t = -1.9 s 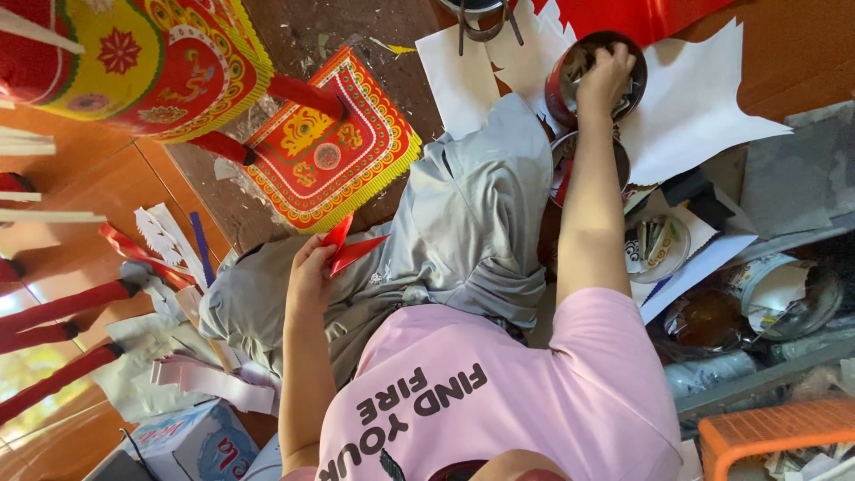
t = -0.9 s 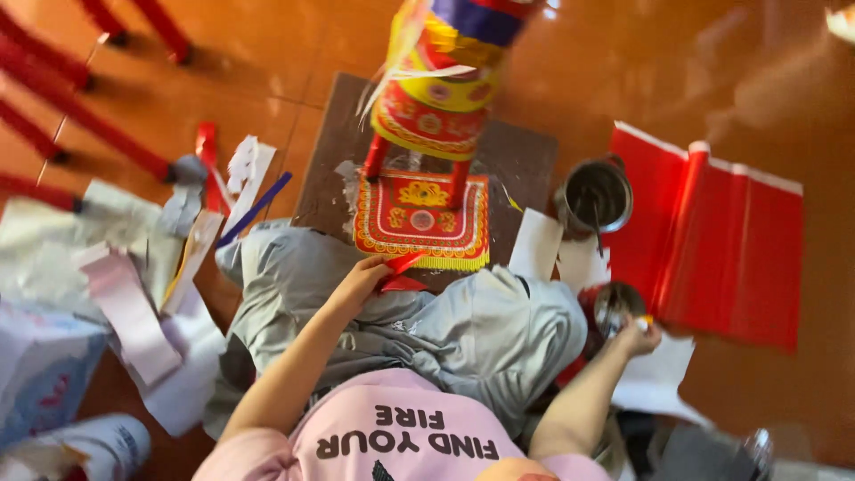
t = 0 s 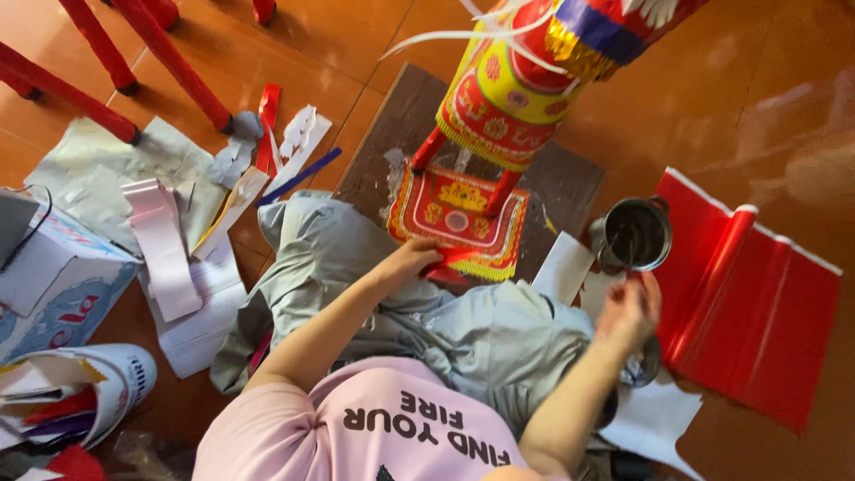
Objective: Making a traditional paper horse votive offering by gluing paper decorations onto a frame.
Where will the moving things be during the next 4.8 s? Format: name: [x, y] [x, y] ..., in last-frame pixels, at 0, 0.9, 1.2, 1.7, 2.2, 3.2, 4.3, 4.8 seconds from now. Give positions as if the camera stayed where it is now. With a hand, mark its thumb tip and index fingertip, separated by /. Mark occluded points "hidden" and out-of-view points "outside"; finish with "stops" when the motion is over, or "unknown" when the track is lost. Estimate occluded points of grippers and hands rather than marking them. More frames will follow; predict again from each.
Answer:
folded red paper piece: [450, 263] [467, 250] [465, 247] [468, 264] [473, 264] [472, 243] stops
small gold and white paper cutout: hidden hidden hidden [481, 268] hidden hidden [469, 244] [473, 246]
left hand: [440, 255]/[446, 254] [453, 248]/[463, 243] [453, 246]/[460, 241] [455, 260]/[473, 245] [461, 259]/[468, 255] [464, 241]/[470, 241] [465, 250]/[465, 241] [464, 249]/[463, 245]
right hand: [631, 284]/[644, 273] [474, 247]/[484, 222] [472, 251]/[482, 230] [479, 254]/[492, 233] [476, 259]/[488, 238] [484, 248]/[487, 246] [478, 240]/[507, 216] [480, 244]/[505, 220]

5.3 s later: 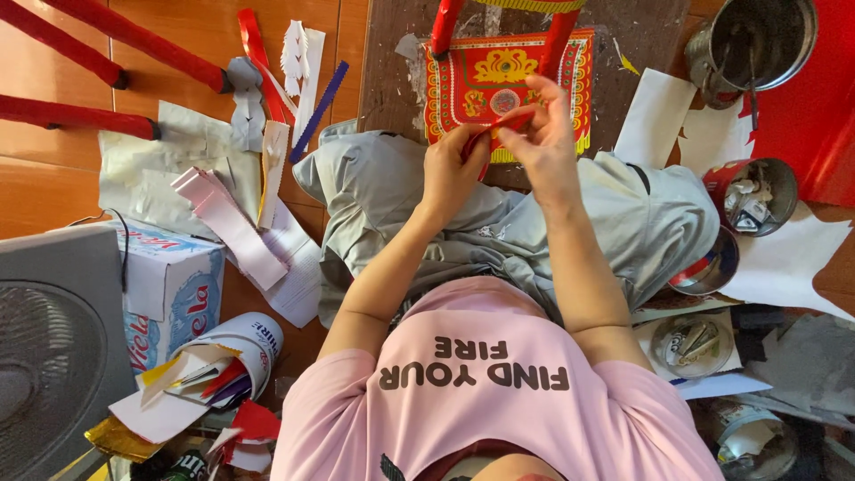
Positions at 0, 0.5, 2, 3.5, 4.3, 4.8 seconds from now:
folded red paper piece: [492, 131] [496, 133] [494, 118] [495, 114] [498, 126] [474, 142]
thin dark glue brush with white tip: [719, 69] [719, 69] [719, 69] [719, 69] [759, 37] [773, 24]
left hand: [485, 137]/[484, 130] [483, 139]/[486, 128] [486, 140]/[492, 129] [493, 160]/[493, 139] [494, 169]/[491, 163] [473, 160]/[476, 160]
right hand: [507, 127]/[534, 79] [507, 124]/[535, 74] [494, 142]/[503, 136] [507, 143]/[504, 135] [563, 115]/[561, 93] [746, 79]/[760, 55]

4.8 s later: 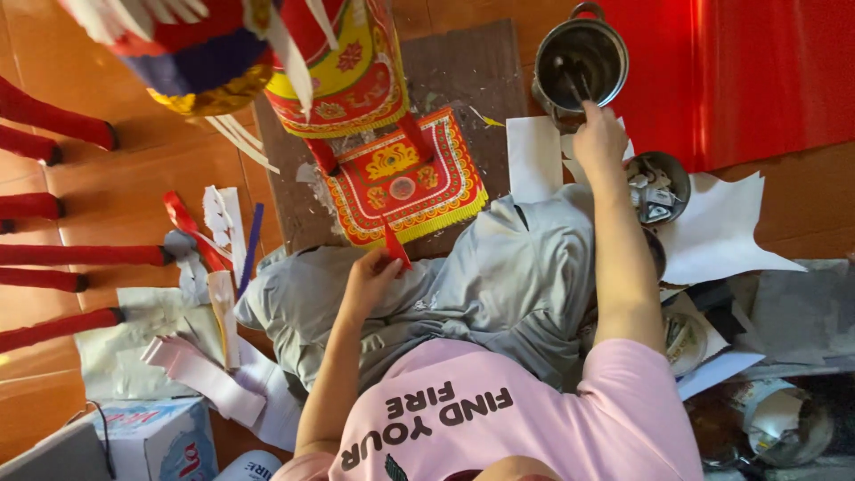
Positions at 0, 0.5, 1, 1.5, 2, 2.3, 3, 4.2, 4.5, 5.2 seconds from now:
folded red paper piece: [395, 246] [386, 242] [374, 232] [331, 204] [337, 201] [342, 203] [340, 210] [347, 202] [339, 204] [385, 214]
thin dark glue brush with white tip: [577, 91] [544, 125] [536, 105] [398, 240] [385, 246] [387, 243] [377, 242] [381, 272] [552, 166] hidden
left hand: [399, 261]/[403, 259] [392, 257]/[396, 256] [382, 248]/[388, 246] [351, 226]/[360, 218] [355, 223]/[364, 214] [353, 224]/[364, 217] [344, 232]/[351, 232] [357, 226]/[363, 220] [349, 225]/[358, 215] [414, 244]/[413, 237]
right hand: [586, 127]/[587, 109] [553, 158]/[551, 145] [577, 149]/[567, 137] [468, 248]/[456, 235] [455, 252]/[447, 239] [456, 252]/[447, 239] [454, 244]/[443, 234] [448, 256]/[447, 248] [559, 188]/[560, 178] [398, 254]/[387, 236]

